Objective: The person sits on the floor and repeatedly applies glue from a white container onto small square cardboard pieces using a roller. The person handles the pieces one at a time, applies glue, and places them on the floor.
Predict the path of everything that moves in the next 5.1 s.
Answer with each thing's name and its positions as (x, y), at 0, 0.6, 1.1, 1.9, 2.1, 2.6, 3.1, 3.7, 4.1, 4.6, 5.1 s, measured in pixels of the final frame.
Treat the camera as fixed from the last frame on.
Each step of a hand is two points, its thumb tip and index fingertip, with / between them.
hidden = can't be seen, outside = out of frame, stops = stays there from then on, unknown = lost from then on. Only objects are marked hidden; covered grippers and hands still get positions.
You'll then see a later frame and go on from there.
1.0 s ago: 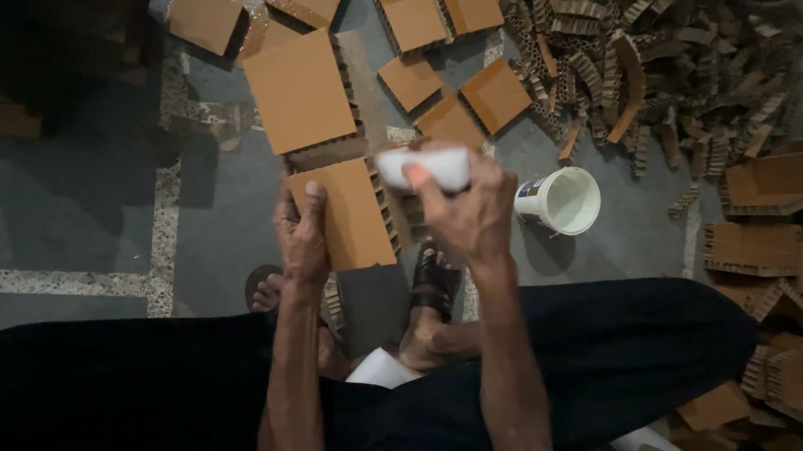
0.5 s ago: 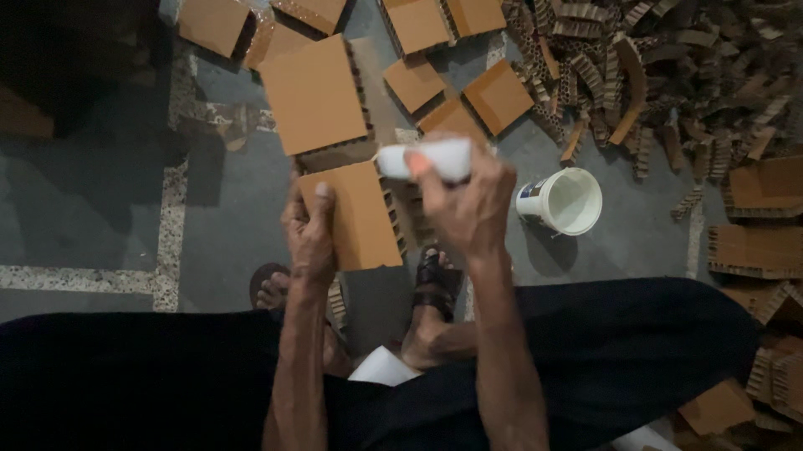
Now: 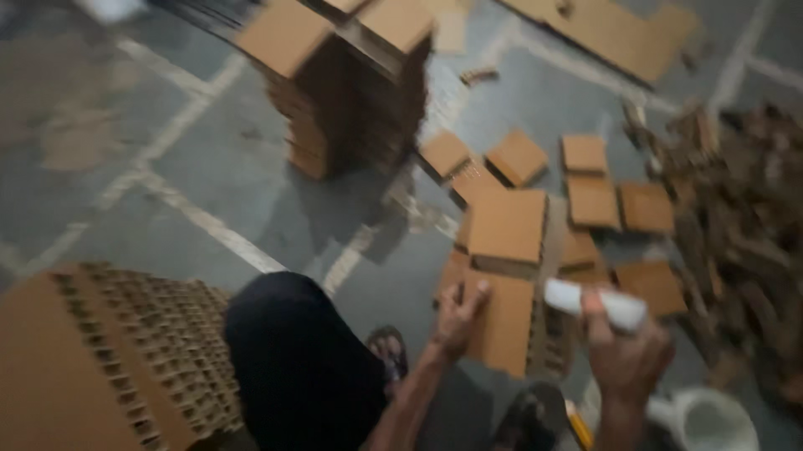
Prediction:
folded honeycomb cardboard piece: (514, 278) (504, 274) (481, 248) (516, 287) (508, 287) (525, 308) (531, 315) (527, 317) (530, 327) stops
white foam glue applicator: (595, 304) (593, 298) (648, 349) (719, 415) (746, 419) (724, 425) (605, 343) (606, 356) (661, 296) (621, 360) (654, 323)
left hand: (481, 283)/(486, 281) (477, 284)/(485, 276) (454, 261)/(456, 255) (486, 275)/(495, 268) (480, 275)/(488, 270) (504, 286)/(507, 280) (516, 298)/(506, 263) (510, 299)/(514, 279) (516, 306)/(514, 282) (513, 304)/(520, 283) (518, 308)/(527, 288)
right hand: (588, 299)/(597, 302) (600, 269)/(600, 271) unknown

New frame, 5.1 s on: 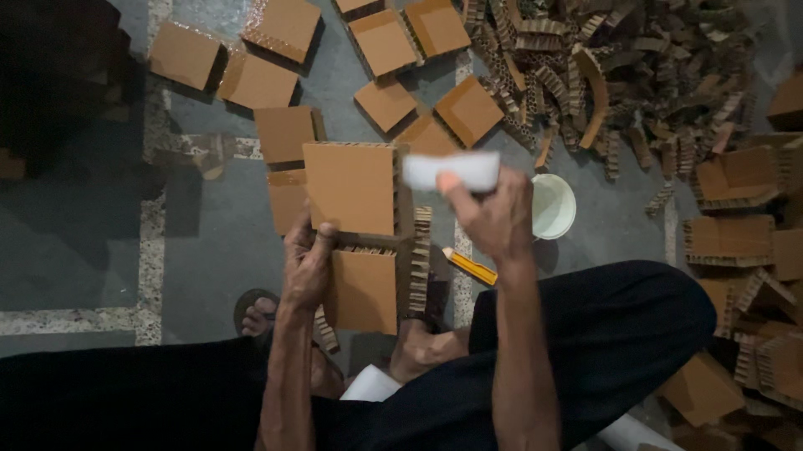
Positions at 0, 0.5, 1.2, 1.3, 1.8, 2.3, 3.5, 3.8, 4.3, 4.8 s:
folded honeycomb cardboard piece: (360, 236) (364, 236) (360, 233) (362, 241) (358, 238) (351, 231) (369, 238) (365, 235) (348, 223) (341, 196)
white foam glue applicator: (452, 172) (453, 152) (440, 217) (439, 238) (435, 247) (428, 264) (458, 151) (462, 234) (565, 212) (578, 203)
left hand: (331, 222)/(335, 194) (334, 224)/(337, 193) (330, 222)/(336, 198) (331, 224)/(336, 199) (329, 221)/(337, 202) (319, 219)/(329, 197) (326, 218)/(349, 209) (325, 219)/(343, 211) (283, 216)/(309, 192) (287, 219)/(300, 196)
right hand: (447, 182)/(455, 182) (450, 168)/(454, 161) (435, 217)/(441, 204) (436, 234)/(442, 214) (438, 249)/(434, 212) (437, 278)/(421, 242) (452, 163)/(459, 147) (467, 244)/(469, 218) (565, 215)/(574, 210) (577, 201)/(581, 208)

